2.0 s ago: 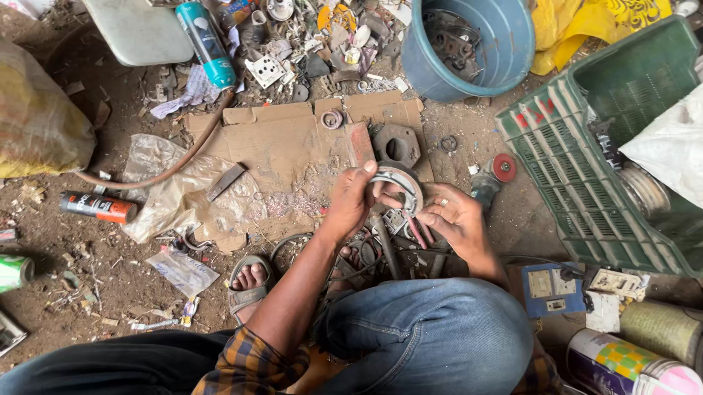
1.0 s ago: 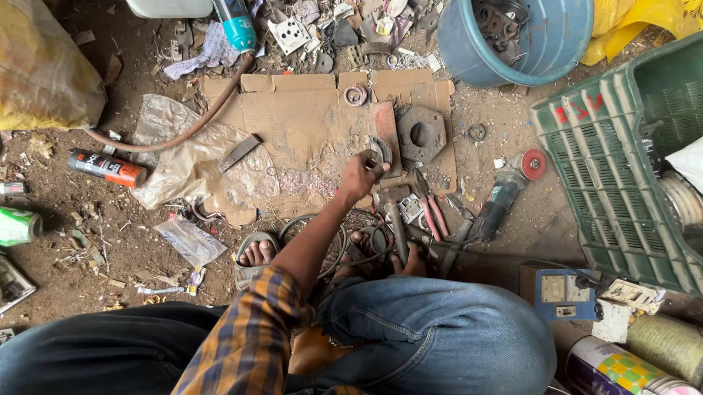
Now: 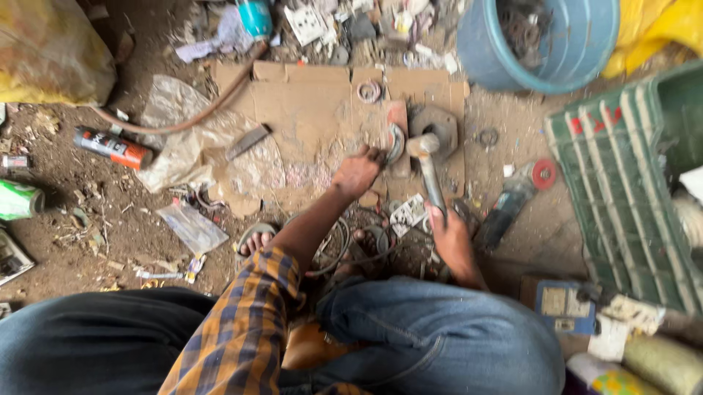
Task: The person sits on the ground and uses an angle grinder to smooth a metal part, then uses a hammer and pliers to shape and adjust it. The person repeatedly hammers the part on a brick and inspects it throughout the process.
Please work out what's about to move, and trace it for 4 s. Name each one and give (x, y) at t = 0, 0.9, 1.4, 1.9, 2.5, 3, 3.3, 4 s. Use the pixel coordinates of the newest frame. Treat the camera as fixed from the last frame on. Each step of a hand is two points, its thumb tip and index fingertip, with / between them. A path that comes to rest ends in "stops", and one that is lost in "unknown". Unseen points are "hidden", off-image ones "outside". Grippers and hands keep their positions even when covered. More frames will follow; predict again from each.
curved metal brake shoe: (395, 143) (400, 126) (399, 129) (399, 131) (400, 130) (398, 124) (395, 133) (459, 148)
hammer with metal handle: (429, 173) (468, 153) (474, 148) (522, 155) (487, 169) (514, 164) (431, 178) (432, 273)
left hand: (372, 169)/(383, 148) (377, 154)/(374, 149) (381, 156)/(387, 137) (380, 161)/(384, 150) (387, 163)/(385, 150) (384, 159)/(381, 143) (378, 149)/(384, 129) (451, 190)/(441, 156)
right hand: (433, 204)/(431, 201) (453, 186)/(457, 194) (462, 184)/(460, 188) (468, 200)/(474, 210) (452, 200)/(455, 205) (483, 196)/(482, 198) (440, 215)/(438, 221) (431, 228)/(432, 217)

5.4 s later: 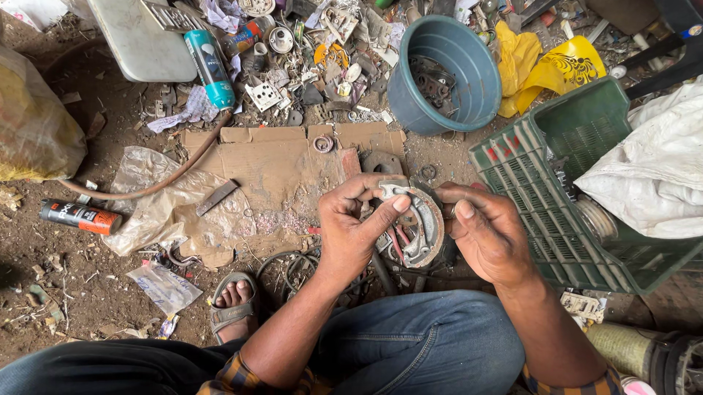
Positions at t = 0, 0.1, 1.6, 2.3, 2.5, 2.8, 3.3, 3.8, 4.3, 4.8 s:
curved metal brake shoe: (428, 219) (427, 220) (442, 186) (439, 183) (400, 191) (373, 163) (356, 171) (362, 175) stops
left hand: (401, 201)/(400, 185) (401, 201)/(399, 185) (402, 222)/(407, 219) (400, 215)/(398, 216) (391, 204)/(388, 189) (321, 174)/(310, 150) (315, 205)/(309, 194) (317, 216)/(312, 207) (317, 215)/(313, 206) (319, 221)/(315, 211)
right hand: (463, 206)/(438, 192) (463, 208)/(436, 195) (437, 212)/(468, 182) (436, 210)/(480, 167) (425, 198)/(425, 174) (382, 171)/(381, 155) (368, 178)/(364, 166) (371, 184)/(368, 170) (372, 183)/(369, 170) (370, 190)/(369, 172)

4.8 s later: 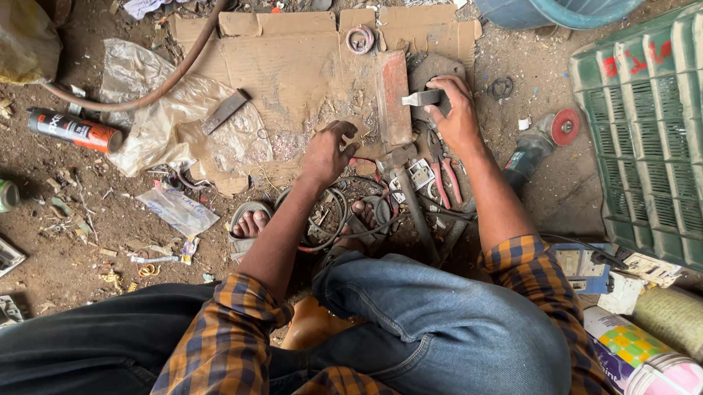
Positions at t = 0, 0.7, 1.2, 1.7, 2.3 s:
curved metal brake shoe: (425, 98) (430, 76) (430, 84) stops
hammer with metal handle: (408, 190) (408, 190) (408, 190) (414, 186) (676, 133)
left hand: (356, 147)/(352, 133) (351, 150)/(348, 136) (346, 149)/(343, 138) (338, 141)/(332, 130) (328, 130)/(324, 122)
right hand: (428, 110)/(431, 85) (427, 88)/(439, 66) (445, 107)/(464, 84) (414, 205)/(425, 201) (517, 153)/(515, 152)

